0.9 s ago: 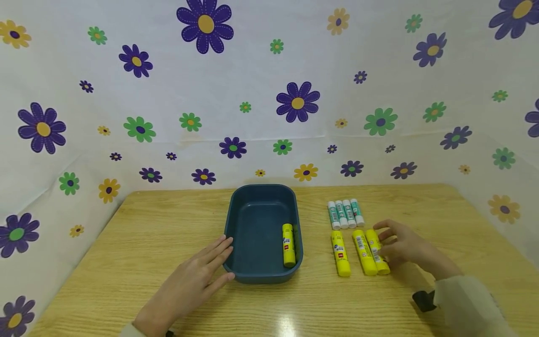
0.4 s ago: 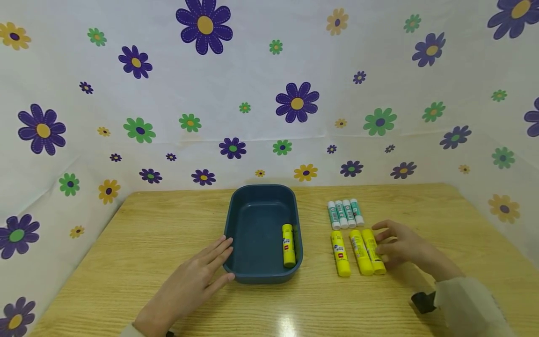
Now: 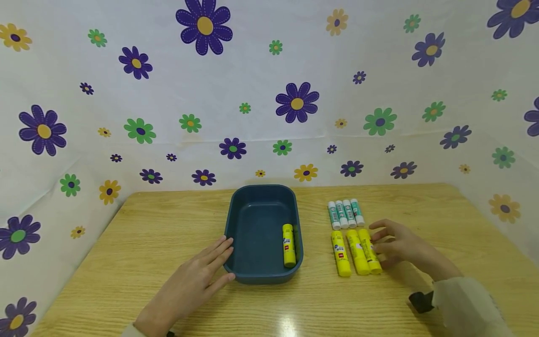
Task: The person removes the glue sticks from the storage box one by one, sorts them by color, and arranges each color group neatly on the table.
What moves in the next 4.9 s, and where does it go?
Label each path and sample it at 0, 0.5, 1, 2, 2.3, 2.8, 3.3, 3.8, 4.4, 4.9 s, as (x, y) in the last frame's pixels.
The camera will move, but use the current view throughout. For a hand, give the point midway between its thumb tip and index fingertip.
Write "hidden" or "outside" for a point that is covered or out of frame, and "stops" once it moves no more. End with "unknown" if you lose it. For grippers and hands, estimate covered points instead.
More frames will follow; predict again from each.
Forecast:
yellow glue stick: (289, 245) (289, 245) (289, 245) (289, 245) (289, 245) (289, 245) (289, 253) (263, 247) (238, 242) (239, 243)
right hand: (367, 236) (363, 235) (367, 229) (312, 202) (294, 204) (272, 218) (261, 228) (261, 219) (253, 224) (248, 226)

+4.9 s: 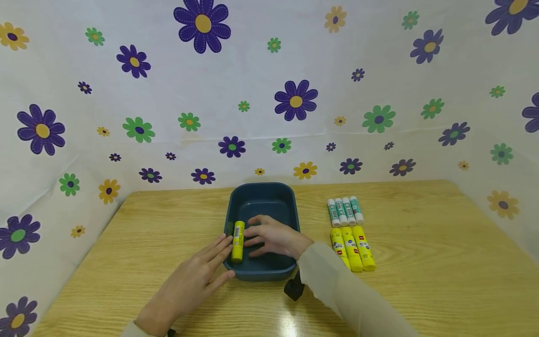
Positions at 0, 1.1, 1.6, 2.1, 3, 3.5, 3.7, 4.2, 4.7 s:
yellow glue stick: (238, 242) (246, 247) (258, 231) (271, 224) (300, 219) (321, 220) (330, 222) (352, 228) (374, 233)
right hand: (247, 224) (245, 232) (258, 216) (269, 208) (298, 202) (317, 204) (326, 206) (348, 211) (368, 215)

